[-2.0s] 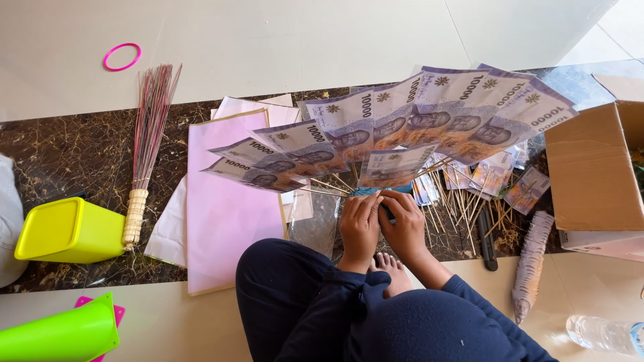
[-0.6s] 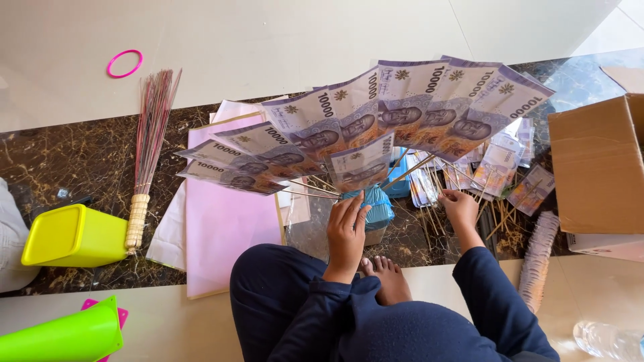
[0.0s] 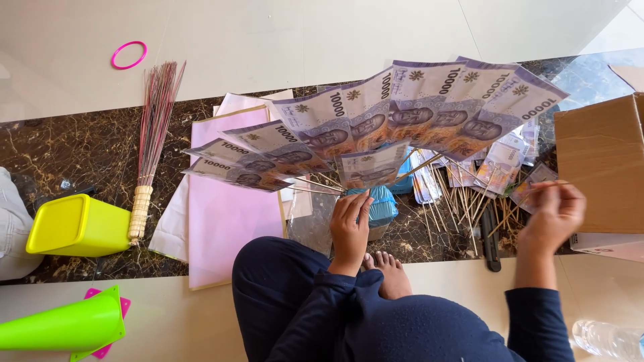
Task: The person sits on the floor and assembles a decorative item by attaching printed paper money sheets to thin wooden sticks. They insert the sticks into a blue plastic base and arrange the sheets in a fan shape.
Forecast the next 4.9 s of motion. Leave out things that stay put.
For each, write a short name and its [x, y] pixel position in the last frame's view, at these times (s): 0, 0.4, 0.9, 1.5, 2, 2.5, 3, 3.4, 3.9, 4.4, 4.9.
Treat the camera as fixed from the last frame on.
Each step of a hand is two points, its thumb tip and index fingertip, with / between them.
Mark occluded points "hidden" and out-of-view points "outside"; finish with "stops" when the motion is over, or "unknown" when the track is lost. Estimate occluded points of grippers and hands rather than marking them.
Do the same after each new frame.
paper money sheet on a stick: [619, 173] [609, 135] [480, 105] [463, 128] [435, 127] [416, 131] [402, 120] [440, 144] [426, 153] [430, 152] [437, 156]
right hand: [550, 186]/[558, 186] [453, 186]/[455, 188] [392, 194]/[391, 191] [389, 195]/[387, 194] [388, 195]/[385, 195] [386, 197]/[383, 196] stops

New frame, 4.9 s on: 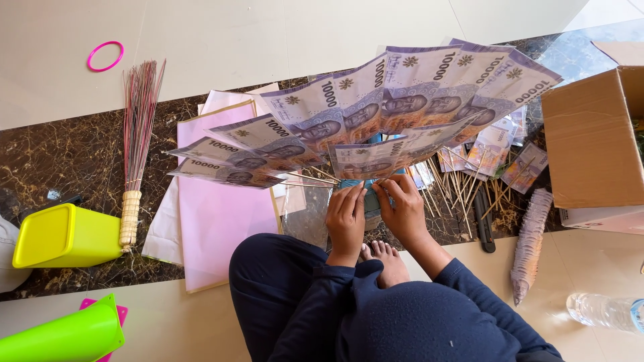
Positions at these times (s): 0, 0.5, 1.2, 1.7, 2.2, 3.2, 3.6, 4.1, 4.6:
paper money sheet on a stick: [365, 160] [366, 159] [364, 161] [351, 160] [348, 164] [361, 161] [354, 162] [351, 164] [345, 164]
paper money sheet on a stick: hidden hidden hidden hidden hidden [611, 146] [570, 157] [559, 114] [533, 108]
right hand: [376, 184]/[378, 186] [379, 183]/[379, 186] [377, 185]/[380, 188] [401, 191]/[399, 183] [459, 202]/[466, 199] [539, 161]/[540, 161] [437, 173]/[432, 173] [421, 172]/[414, 174] [414, 170]/[408, 174]

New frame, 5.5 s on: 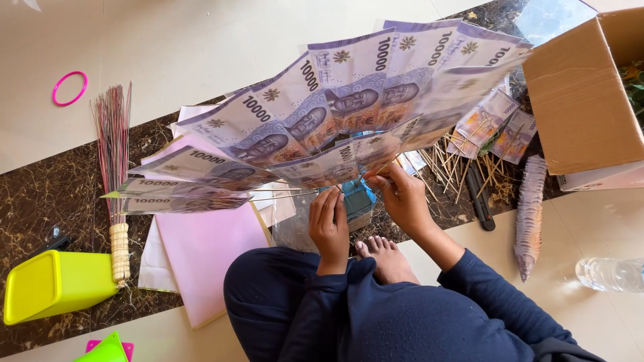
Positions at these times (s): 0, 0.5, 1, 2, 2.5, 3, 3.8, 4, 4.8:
paper money sheet on a stick: [458, 103] [492, 88] [488, 76] [479, 85] [492, 86] [491, 83] [482, 75] [478, 80] [456, 99]

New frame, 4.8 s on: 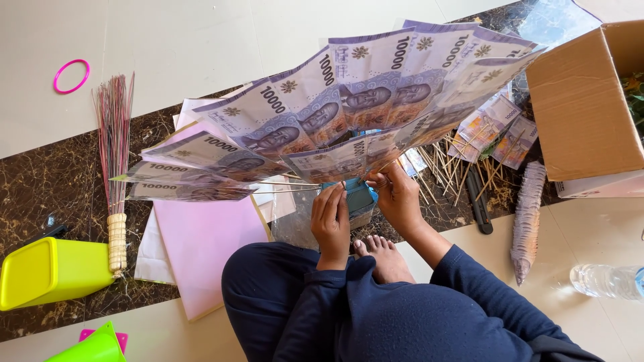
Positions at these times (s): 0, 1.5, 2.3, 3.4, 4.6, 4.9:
paper money sheet on a stick: [463, 101] [443, 114] [433, 132] [430, 131] [439, 126] [439, 126]
right hand: [377, 173]/[375, 175] [373, 175]/[370, 182] [368, 178]/[369, 186] [368, 179]/[366, 181] [454, 176]/[451, 168] [473, 188]/[470, 180]

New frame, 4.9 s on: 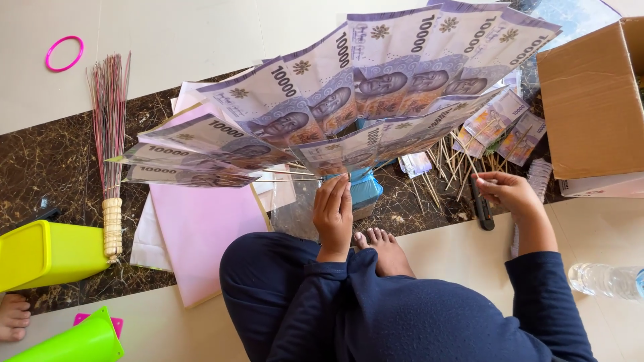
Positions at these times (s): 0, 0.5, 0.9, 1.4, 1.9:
right hand: [478, 184]/[475, 176] [453, 195]/[454, 187] [438, 169]/[444, 163] [457, 171]/[463, 165] [538, 138]/[557, 129]

